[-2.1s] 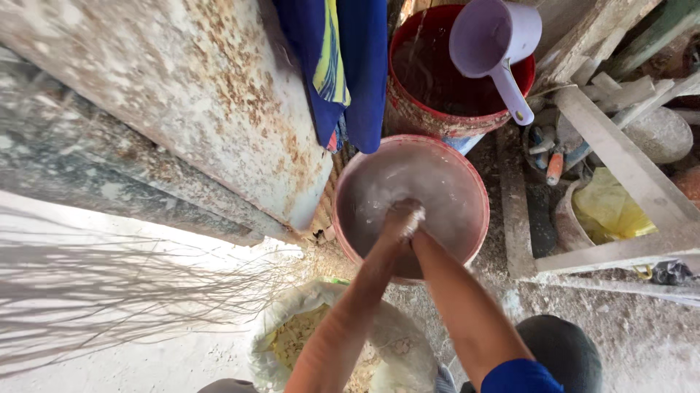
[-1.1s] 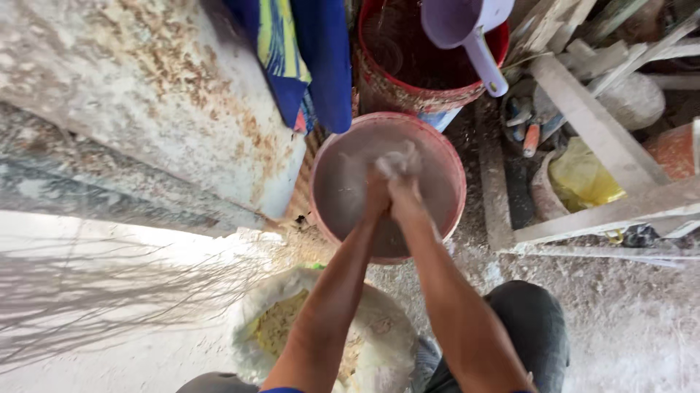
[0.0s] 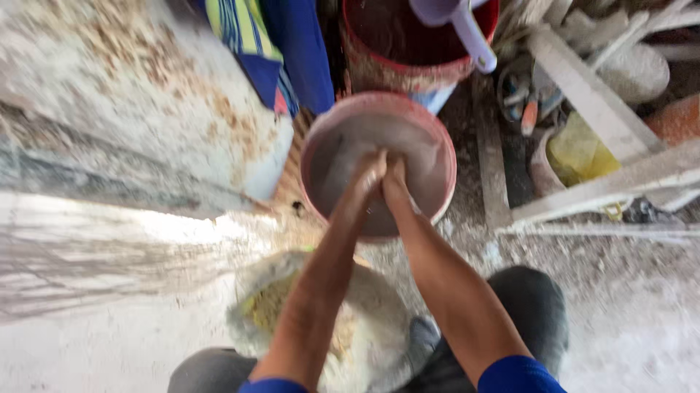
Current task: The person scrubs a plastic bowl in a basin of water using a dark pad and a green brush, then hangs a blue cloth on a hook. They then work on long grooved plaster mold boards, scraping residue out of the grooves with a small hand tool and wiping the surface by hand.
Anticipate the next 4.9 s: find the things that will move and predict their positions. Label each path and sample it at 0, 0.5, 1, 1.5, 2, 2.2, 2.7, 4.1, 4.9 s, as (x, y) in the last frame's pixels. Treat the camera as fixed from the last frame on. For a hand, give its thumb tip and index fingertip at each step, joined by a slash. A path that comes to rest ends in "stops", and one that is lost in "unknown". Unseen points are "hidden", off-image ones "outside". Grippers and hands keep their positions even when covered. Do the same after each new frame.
left hand: (391, 136)/(390, 148) (409, 161)/(382, 141) (427, 182)/(418, 184) (397, 144)/(384, 136) (414, 171)/(404, 158) (399, 190)/(396, 173) (403, 182)/(403, 148) (390, 179)/(378, 149) (369, 180)/(370, 150)
right hand: (368, 140)/(386, 138) (358, 167)/(374, 160) (359, 133)/(377, 130) (372, 135)/(396, 136) (361, 142)/(384, 103) (358, 171)/(364, 135) (377, 117)/(398, 99) (367, 130)/(361, 142) (379, 129)/(365, 141)

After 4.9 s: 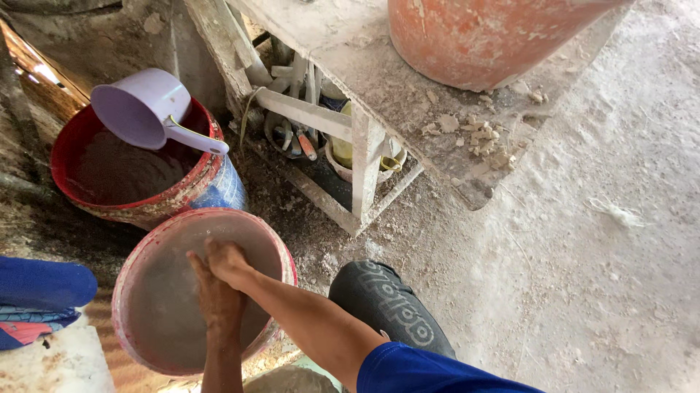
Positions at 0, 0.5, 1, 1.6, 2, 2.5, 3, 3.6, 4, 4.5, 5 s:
dark blue flat scraper sheet: hidden hidden hidden hidden hidden hidden hidden (184, 270) (186, 262) (210, 277) (209, 283)
left hand: (235, 276)/(215, 254) (236, 262)/(209, 256) (212, 242)/(216, 245) (228, 235)/(217, 234) (285, 243)/(227, 255) (228, 231)/(238, 232) (220, 269)/(181, 260) (186, 261)/(189, 270) (172, 261)/(191, 277) (222, 288)/(209, 287) (221, 274)/(211, 274)
right hand: (195, 237)/(196, 254) (195, 240)/(195, 246) (182, 243)/(181, 259) (204, 242)/(212, 255) (208, 261)/(215, 279) (222, 218)/(197, 230) (195, 249)/(208, 239) (182, 261)/(199, 267) (191, 236)/(219, 237) (194, 236)/(213, 239) (168, 247)/(187, 257)

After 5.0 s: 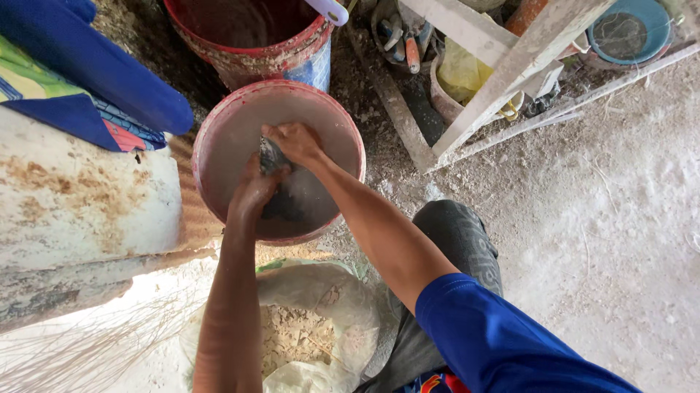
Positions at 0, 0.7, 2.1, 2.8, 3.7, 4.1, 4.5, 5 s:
dark blue flat scraper sheet: (273, 169) (272, 172) (269, 156) (296, 175) (281, 164) (293, 171) (301, 166) (290, 171)
left hand: (287, 165)/(276, 161) (255, 132)/(245, 144) (279, 156)/(269, 135) (288, 169)/(285, 177) (243, 115)/(248, 130) (283, 146)/(272, 144) (299, 175)/(269, 133) (281, 151)/(258, 127)
right hand: (247, 117)/(260, 135) (278, 107)/(290, 119) (246, 120)/(257, 131) (287, 97)/(306, 101) (261, 103)/(288, 105) (268, 117)/(277, 121) (259, 117)/(274, 129) (268, 108)/(275, 123)

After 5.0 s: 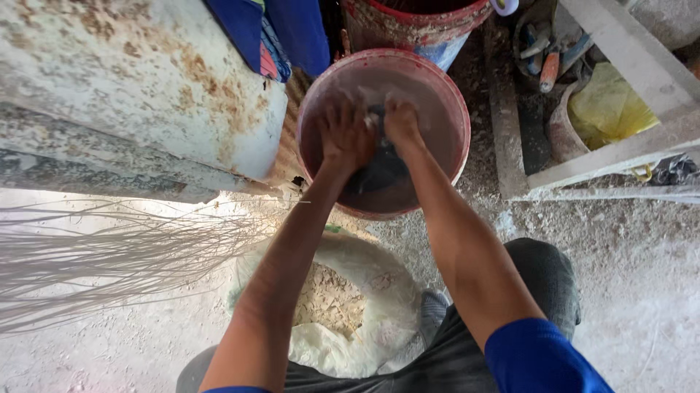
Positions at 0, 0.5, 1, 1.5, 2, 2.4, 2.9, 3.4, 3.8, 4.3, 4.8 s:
dark blue flat scraper sheet: (380, 153) (379, 148) (365, 121) (365, 120) (364, 118) (375, 157) (382, 160) (382, 156) (381, 153) (348, 124) (360, 121)
dark gray flat scraper sheet: hidden hidden hidden hidden hidden hidden hidden hidden hidden (380, 152) (442, 141)
left hand: (379, 131)/(366, 99) (397, 142)/(349, 102) (361, 123)/(353, 120) (374, 131)/(366, 128) (371, 100)/(380, 91) (369, 75)/(381, 66) (399, 99)/(399, 101) (412, 112)/(397, 115) (377, 112)/(370, 114) (365, 114)/(341, 111) (338, 123)/(324, 133)
right hand: (386, 83)/(384, 101) (389, 81)/(391, 98) (373, 109)/(376, 118) (384, 100)/(388, 115) (387, 76)/(386, 87) (395, 89)/(363, 97) (410, 96)/(374, 99) (412, 107)/(377, 107) (404, 108)/(370, 112) (389, 101)/(400, 114) (388, 134)/(388, 123)

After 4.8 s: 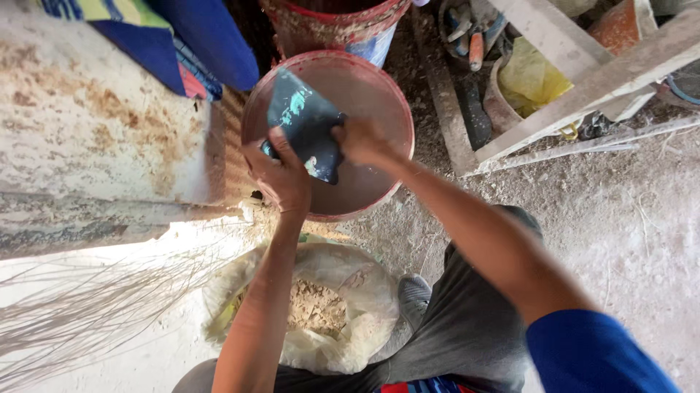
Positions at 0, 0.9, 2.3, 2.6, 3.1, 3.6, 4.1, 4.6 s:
dark blue flat scraper sheet: (303, 122) (325, 143) (325, 147) (324, 141) (318, 136) (307, 116) (321, 127) (294, 102)
dark gray flat scraper sheet: (387, 129) (466, 101) (458, 14) stops
green scrub brush: hidden hidden (465, 102) (467, 87) (371, 123) (325, 115) (341, 98) (340, 129)
left hand: (281, 128)/(270, 140) (325, 166)/(313, 170) (325, 169)/(312, 173) (324, 162)/(309, 155) (323, 156)/(320, 147) (305, 116)/(318, 124) (314, 124)/(320, 139) (281, 115)/(289, 108)
right hand: (335, 131)/(333, 120) (471, 129)/(485, 126) (470, 115)/(473, 120) (469, 96)/(475, 108) (391, 121)/(394, 125) (324, 128)/(342, 96) (328, 101)/(354, 80) (329, 131)/(357, 123)

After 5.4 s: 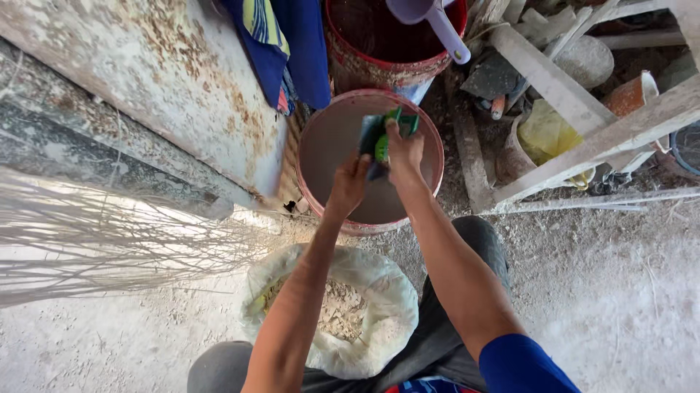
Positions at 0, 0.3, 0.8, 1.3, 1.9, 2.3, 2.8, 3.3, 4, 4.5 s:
dark blue flat scraper sheet: (372, 142) (378, 166) (350, 164) (342, 136) (371, 149) (367, 161) (360, 153) (341, 132) (347, 127) (347, 144)
green scrub brush: (396, 133) (407, 151) (376, 166) (369, 164) (397, 113) (364, 130) (351, 143) (354, 160) (372, 130) (379, 150)
left hand: (366, 158)/(369, 147) (373, 189)/(381, 161) (351, 160)/(351, 165) (338, 138)/(347, 134) (358, 148)/(368, 155) (333, 144)/(358, 146) (311, 144)/(342, 131) (320, 144)/(333, 137) (339, 145)/(345, 151) (347, 153)/(348, 151)
right hand: (390, 109)/(406, 120) (389, 151)/(395, 149) (366, 181)/(391, 165) (359, 155)/(380, 136) (381, 125)/(389, 122) (361, 165)/(376, 150) (360, 170)/(369, 149) (349, 172)/(368, 149) (356, 153)/(372, 151) (358, 146)/(370, 149)

